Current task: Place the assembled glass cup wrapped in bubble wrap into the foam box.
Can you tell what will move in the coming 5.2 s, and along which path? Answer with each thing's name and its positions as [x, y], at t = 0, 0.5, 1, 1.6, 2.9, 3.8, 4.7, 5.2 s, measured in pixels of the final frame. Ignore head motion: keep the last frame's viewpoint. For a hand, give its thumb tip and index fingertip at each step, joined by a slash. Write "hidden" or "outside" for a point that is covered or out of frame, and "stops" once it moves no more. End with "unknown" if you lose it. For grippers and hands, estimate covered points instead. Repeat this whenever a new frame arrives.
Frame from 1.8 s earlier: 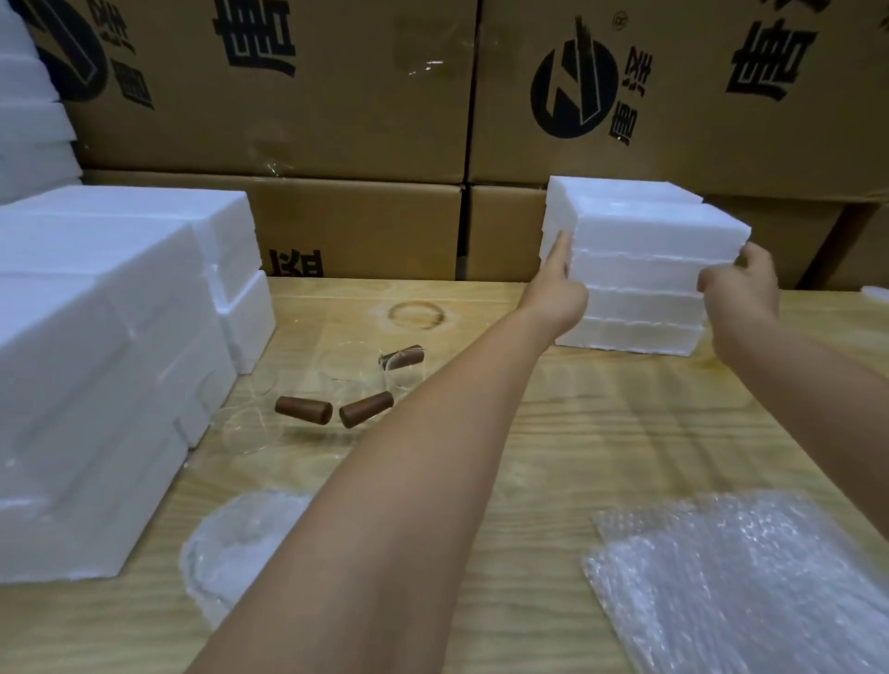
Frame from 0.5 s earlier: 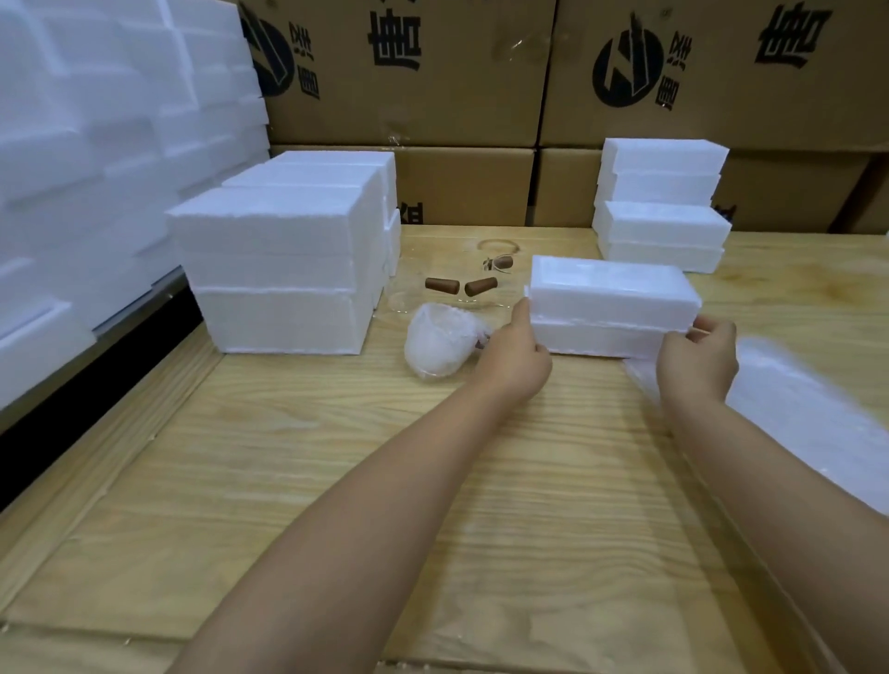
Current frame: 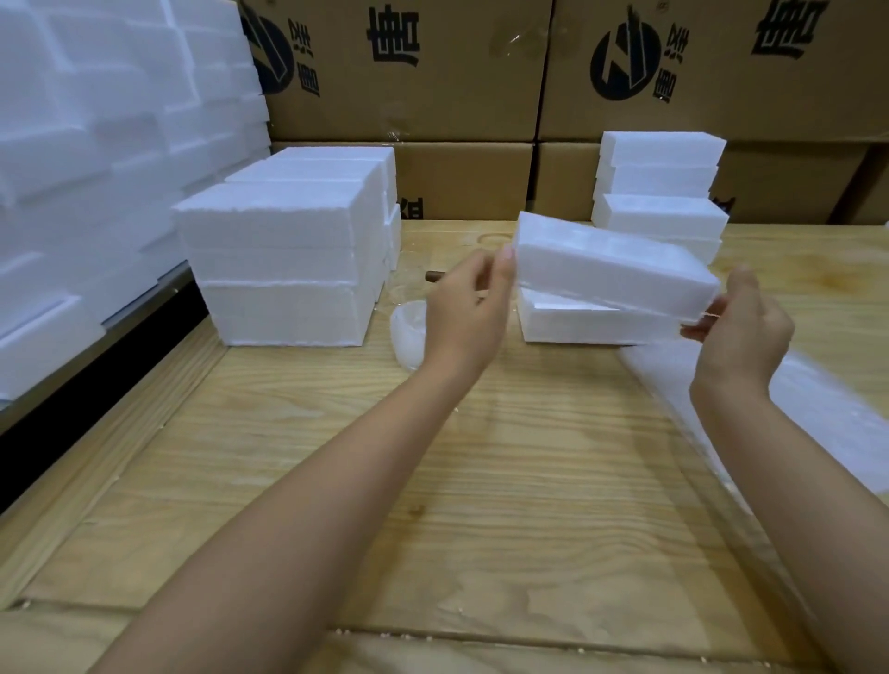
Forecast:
white foam box base: [613, 265] [525, 405] [516, 404] stops
bubble-wrapped glass cup: [410, 335] [410, 335] [410, 335] [446, 311] [499, 300] [485, 287] [489, 312] [487, 371]
left hand: [504, 244]/[514, 277] [430, 375]/[405, 386] [402, 312]/[392, 308] [440, 289]/[426, 261] [468, 286]/[486, 296] [452, 285]/[462, 258] [482, 321]/[492, 282] [476, 403]/[477, 363]
right hand: [739, 267]/[711, 307] [602, 368]/[648, 408] [578, 297]/[589, 329] [487, 308]/[480, 300] [540, 297]/[547, 314] [531, 293]/[536, 284] [531, 311]/[546, 313] [532, 371]/[541, 358]

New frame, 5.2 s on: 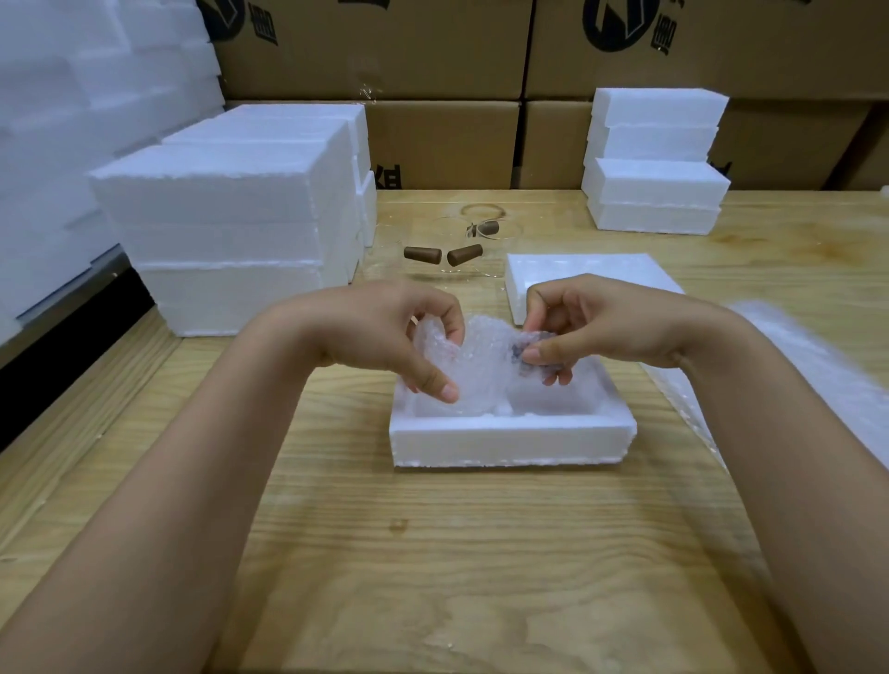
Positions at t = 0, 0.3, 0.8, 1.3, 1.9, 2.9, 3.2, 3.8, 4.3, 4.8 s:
white foam box base: [511, 417] [511, 417] [511, 417] [511, 417] [511, 417] [511, 417] [511, 417] [511, 417] [513, 413] [515, 366]
white foam box lid: [590, 274] [590, 274] [590, 274] [589, 283] [565, 154] [519, 330] [518, 340] [520, 345] [518, 341] [519, 299]
left hand: [463, 403]/[464, 354] [453, 402]/[457, 358] [469, 377]/[487, 319] [453, 321]/[464, 284] [376, 251]/[386, 253] [416, 297]/[420, 269] [408, 308]/[427, 299] [446, 432]/[411, 283] [447, 442]/[438, 314] [429, 376]/[433, 286]
right hand: [526, 363]/[535, 347] [516, 366]/[527, 351] [509, 366]/[521, 353] [581, 305]/[567, 276] [560, 237]/[575, 194] [602, 292]/[576, 283] [580, 300]/[572, 308] [622, 330]/[579, 286] [566, 431]/[570, 314] [605, 365]/[586, 270]

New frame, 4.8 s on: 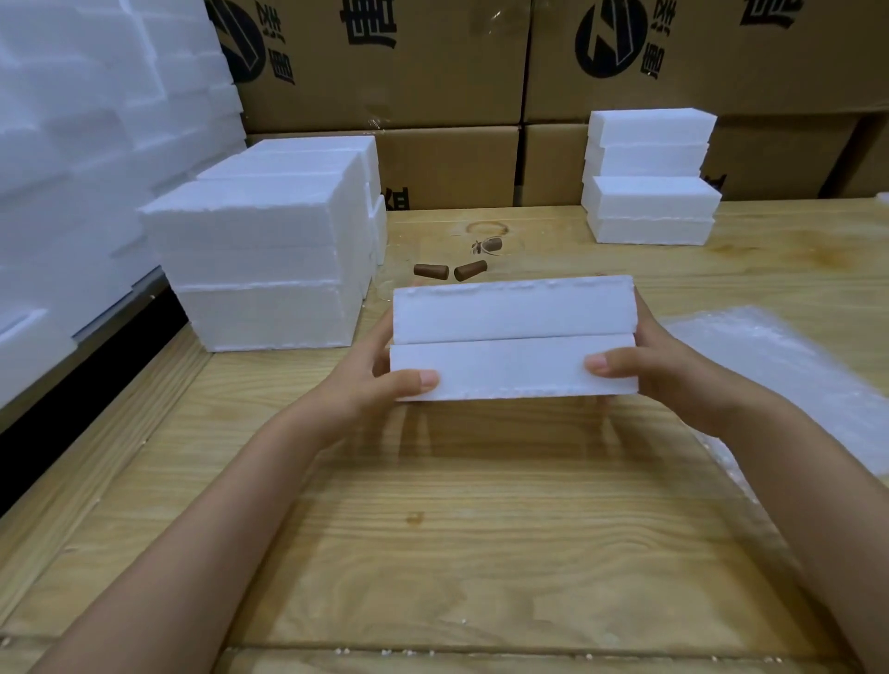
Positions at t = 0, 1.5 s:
white foam box base: [514, 367] [240, 390]
white foam box lid: [514, 308] [247, 331]
left hand: [440, 380]/[442, 300] [140, 322]/[158, 319]
right hand: [596, 366]/[579, 282] [298, 393]/[334, 281]

